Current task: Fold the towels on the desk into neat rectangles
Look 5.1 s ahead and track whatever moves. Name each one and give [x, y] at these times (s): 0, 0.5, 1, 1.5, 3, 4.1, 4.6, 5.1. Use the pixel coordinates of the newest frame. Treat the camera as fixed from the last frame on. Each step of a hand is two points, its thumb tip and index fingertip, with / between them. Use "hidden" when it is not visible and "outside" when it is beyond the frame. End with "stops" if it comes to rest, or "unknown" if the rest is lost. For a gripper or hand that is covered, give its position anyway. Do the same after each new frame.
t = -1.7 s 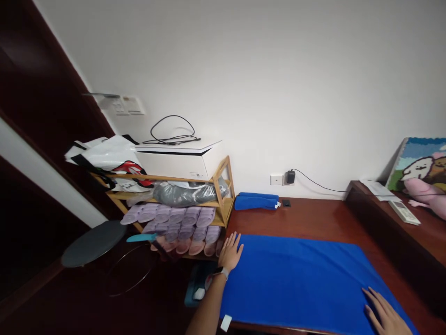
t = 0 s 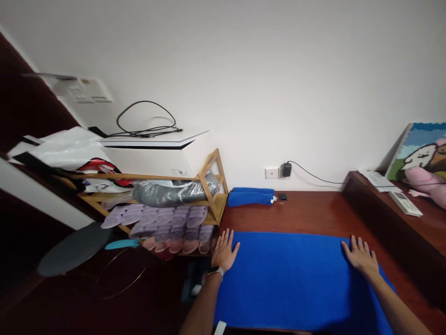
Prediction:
right hand: [342, 241]/[352, 236] [250, 248]/[251, 234] [351, 245]/[355, 236] [348, 241]/[351, 234] [353, 245]/[357, 237] [339, 247]/[341, 236] [351, 248]/[355, 238] [311, 237]/[314, 227]

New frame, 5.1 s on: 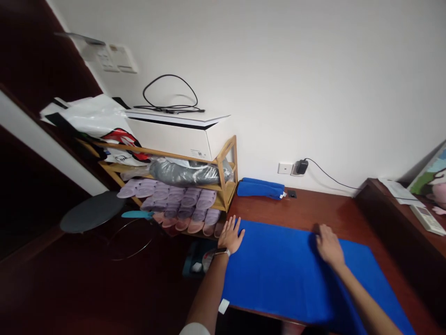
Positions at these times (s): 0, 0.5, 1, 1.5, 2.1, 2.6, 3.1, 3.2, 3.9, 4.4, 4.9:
left hand: [242, 229]/[240, 217] [242, 229]/[239, 216] [241, 227]/[239, 215] [242, 229]/[239, 217] [242, 228]/[240, 216] [242, 228]/[239, 216] [242, 229]/[240, 216] [241, 229]/[240, 217] [241, 228]/[239, 216] [241, 225]/[238, 215] [241, 265]/[245, 249]
right hand: [318, 236]/[321, 227] [294, 239]/[296, 228] [356, 249]/[359, 240] [343, 237]/[346, 230] [286, 240]/[287, 228] [359, 252]/[365, 245] [345, 241]/[350, 230] [316, 236]/[318, 223] [346, 252]/[345, 241] [358, 253]/[358, 243] [259, 270]/[260, 251]

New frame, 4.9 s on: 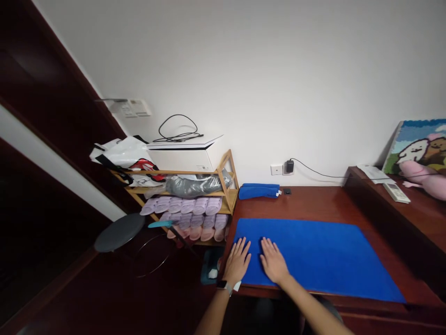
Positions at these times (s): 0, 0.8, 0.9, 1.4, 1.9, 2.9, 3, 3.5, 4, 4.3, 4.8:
left hand: [248, 255]/[250, 241] [248, 254]/[250, 242] [248, 254]/[250, 242] [247, 231]/[249, 222] stops
right hand: [262, 255]/[262, 241] [367, 265]/[367, 252] [367, 266]/[367, 252] [334, 249]/[332, 231] [286, 231]/[287, 221] [328, 224]/[331, 217] [300, 223]/[300, 215] [304, 228]/[306, 220] [348, 231]/[353, 224] [349, 230]/[353, 224] [263, 232]/[264, 222]

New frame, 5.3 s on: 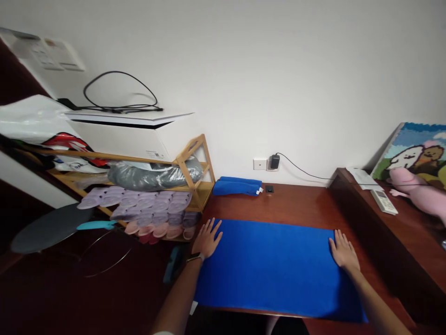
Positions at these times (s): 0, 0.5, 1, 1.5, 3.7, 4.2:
blue towel with white tag: [277, 266] [277, 266] [277, 266] [277, 266] [272, 260] [257, 284]
left hand: [220, 232]/[220, 220] [220, 233]/[216, 220] [221, 233]/[217, 220] [221, 232]/[217, 219] [386, 303]/[397, 305] [298, 297]/[301, 290]
right hand: [331, 239]/[337, 230] [331, 238]/[337, 232] [229, 236]/[232, 223] [325, 241]/[327, 230] [337, 232]/[330, 232] [287, 207]/[283, 209]

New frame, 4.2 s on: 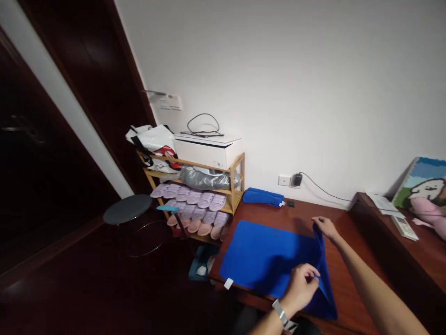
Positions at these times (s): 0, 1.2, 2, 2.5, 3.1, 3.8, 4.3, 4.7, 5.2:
blue towel with white tag: [286, 262] [254, 261] [271, 248] [309, 259] [320, 251] [325, 249] [347, 267] [309, 276] [287, 254]
left hand: [318, 280]/[320, 277] [218, 279]/[225, 277] [234, 217]/[236, 216] [259, 195]/[253, 188] [271, 191]/[264, 183] [276, 191]/[270, 184] [274, 205]/[267, 195] [273, 200]/[269, 197] [278, 247]/[280, 238]
right hand: [309, 215]/[305, 218] [243, 223]/[241, 222] [303, 212]/[302, 210] [358, 217]/[347, 212] [390, 220]/[374, 210] [392, 222]/[380, 213] [441, 250]/[425, 235] [350, 220]/[345, 218] [300, 250]/[303, 242]

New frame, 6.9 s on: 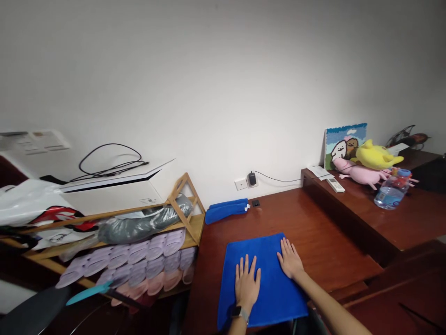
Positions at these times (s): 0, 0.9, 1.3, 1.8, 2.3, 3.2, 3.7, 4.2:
left hand: [256, 269]/[255, 255] [278, 242]/[277, 233] [233, 248]/[231, 239] [229, 249]/[228, 238] [281, 245]/[277, 233] [232, 249]/[228, 239] [272, 267]/[270, 251] [275, 264]/[272, 250]
right hand: [277, 253]/[280, 241] [278, 244]/[277, 234] [277, 244]/[278, 233] [276, 244]/[277, 233] [279, 246]/[276, 234] [277, 242]/[277, 232] [283, 259]/[282, 245] [283, 258]/[282, 245]

